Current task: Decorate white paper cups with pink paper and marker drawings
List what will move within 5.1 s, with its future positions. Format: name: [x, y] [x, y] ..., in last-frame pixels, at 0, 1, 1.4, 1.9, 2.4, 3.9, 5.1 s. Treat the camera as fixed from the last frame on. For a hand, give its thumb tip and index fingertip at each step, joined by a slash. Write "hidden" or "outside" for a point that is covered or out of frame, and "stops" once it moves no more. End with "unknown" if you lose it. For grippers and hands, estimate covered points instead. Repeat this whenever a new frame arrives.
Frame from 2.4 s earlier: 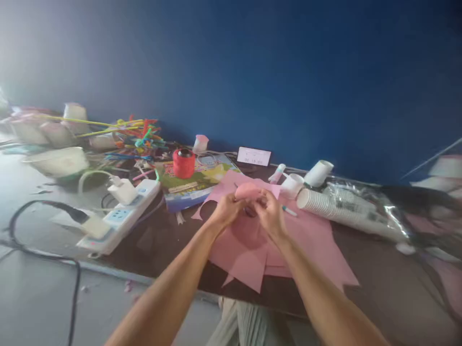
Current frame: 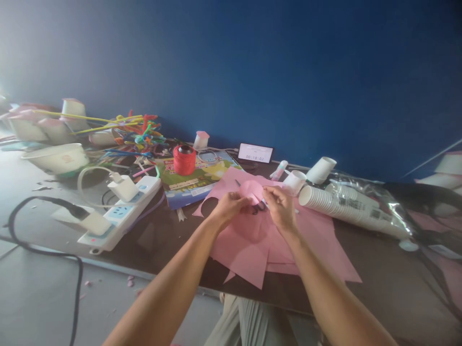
pink paper circle: [251, 190] [249, 190] [248, 190] [251, 192] [251, 193] [228, 186] hidden
pink and white glue tube: [279, 170] [279, 170] [279, 170] [279, 170] [279, 170] [275, 168] [282, 184]
left hand: [255, 201]/[256, 205] [253, 195]/[250, 197] [253, 194]/[249, 197] [257, 197]/[251, 194] [257, 198]/[248, 195] [229, 184]/[227, 187] unknown
right hand: [264, 191]/[260, 192] [256, 196]/[257, 199] [254, 196]/[254, 199] [256, 197]/[260, 206] [254, 198]/[256, 205] [274, 174]/[278, 171] [284, 198]/[280, 172]

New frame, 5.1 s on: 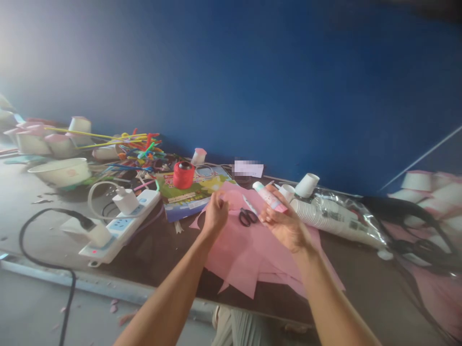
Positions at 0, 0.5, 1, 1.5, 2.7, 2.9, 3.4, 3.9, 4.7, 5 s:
pink paper circle: hidden [239, 205] [229, 230] [229, 231] [229, 233] stops
pink and white glue tube: [270, 198] [271, 202] [262, 212] [249, 220] [243, 227] [248, 223] [240, 226] [239, 226] [248, 222] [244, 220]
right hand: [272, 210]/[269, 188] [274, 206]/[269, 196] [266, 208]/[255, 207] [247, 220]/[244, 219] [241, 230]/[239, 228] [248, 223]/[246, 224] [239, 228]/[238, 228] [238, 229]/[237, 226] [249, 221]/[245, 221] [245, 221]/[243, 219]

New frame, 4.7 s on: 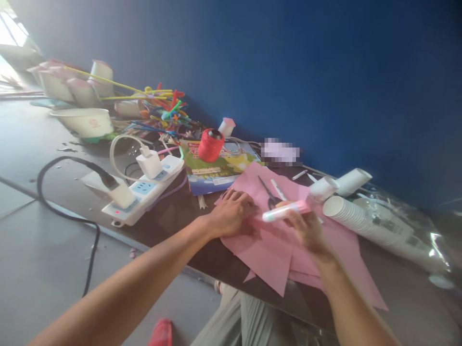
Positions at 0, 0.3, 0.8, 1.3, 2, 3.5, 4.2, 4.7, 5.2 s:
pink paper circle: [254, 218] [253, 218] [254, 218] [254, 221] [255, 220] [250, 215] [253, 215] [257, 220] [270, 206]
pink and white glue tube: [285, 210] [281, 208] [304, 204] [277, 217] [321, 190] [326, 199] [330, 200] stops
left hand: [257, 234]/[259, 212] [257, 235]/[257, 214] [257, 235]/[259, 212] [257, 234]/[260, 213] [253, 230]/[260, 208] [245, 210]/[243, 204] [246, 208]/[244, 206] [256, 217]/[248, 206] [270, 205]/[263, 202]
right hand: [285, 209]/[277, 208] [280, 208]/[274, 205] [301, 203]/[288, 203] [282, 211]/[275, 210] [324, 192]/[333, 177] [323, 204]/[324, 199] [339, 205]/[359, 193] [314, 200]/[306, 195] [295, 202]/[285, 199]

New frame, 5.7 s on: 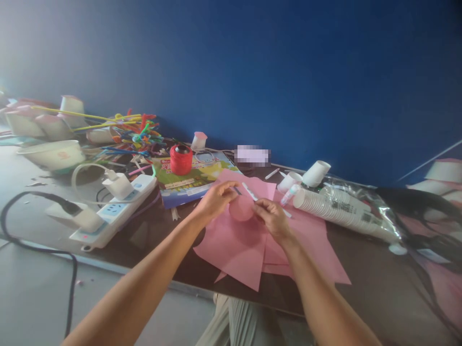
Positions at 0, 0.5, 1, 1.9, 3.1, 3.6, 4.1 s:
pink paper circle: [242, 209] [250, 193] [249, 194] [249, 196] [245, 197] [248, 197] [249, 199]
left hand: [236, 193]/[240, 187] [245, 198]/[240, 207] [242, 196]/[237, 207] [244, 199]/[239, 201] [247, 199]/[248, 203] [249, 200]/[247, 206] [247, 202]/[245, 208]
right hand: [252, 205]/[255, 212] [260, 197]/[261, 202] [255, 203]/[256, 204] [256, 201]/[257, 207] [248, 203]/[249, 208] [250, 202]/[248, 205] [251, 202]/[247, 202]

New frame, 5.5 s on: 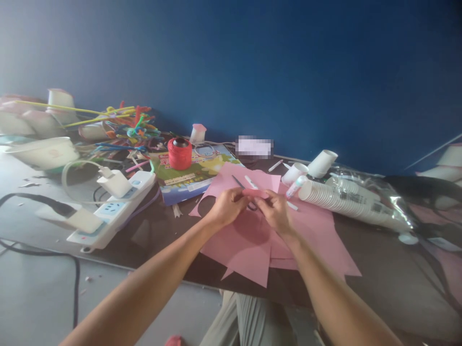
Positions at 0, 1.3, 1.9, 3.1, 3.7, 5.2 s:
pink paper circle: [253, 193] [251, 196] [251, 192] [251, 199] [255, 198] [250, 207]
left hand: [252, 197]/[250, 203] [253, 201]/[250, 207] [244, 196]/[244, 202] [247, 188]/[245, 185] [236, 181]/[235, 180] [302, 171]/[298, 154]
right hand: [255, 198]/[254, 201] [255, 197]/[249, 197] [257, 198]/[256, 192] [262, 194]/[259, 186] [265, 192]/[262, 183] [258, 199]/[258, 202]

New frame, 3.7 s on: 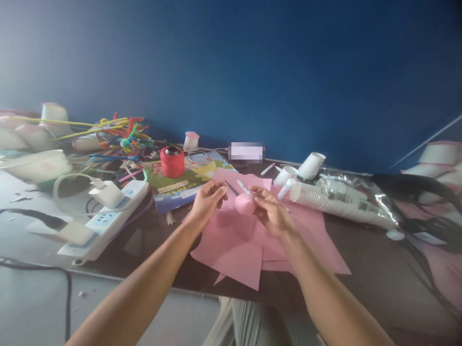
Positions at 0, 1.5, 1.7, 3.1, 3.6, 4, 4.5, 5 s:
pink paper circle: [245, 203] [240, 212] [244, 214] [246, 205] [243, 210] [241, 212] [238, 211] [238, 211]
white paper cup: [285, 177] [284, 171] hidden [236, 210] [237, 219] stops
left hand: [226, 187]/[226, 186] [291, 175]/[287, 158] unknown
right hand: [254, 197]/[251, 188] [249, 204]/[248, 206] [250, 205]/[251, 208] [251, 197]/[249, 191] [249, 199]/[247, 197] [248, 199]/[244, 200] [240, 212]/[233, 196] [239, 211]/[231, 198]

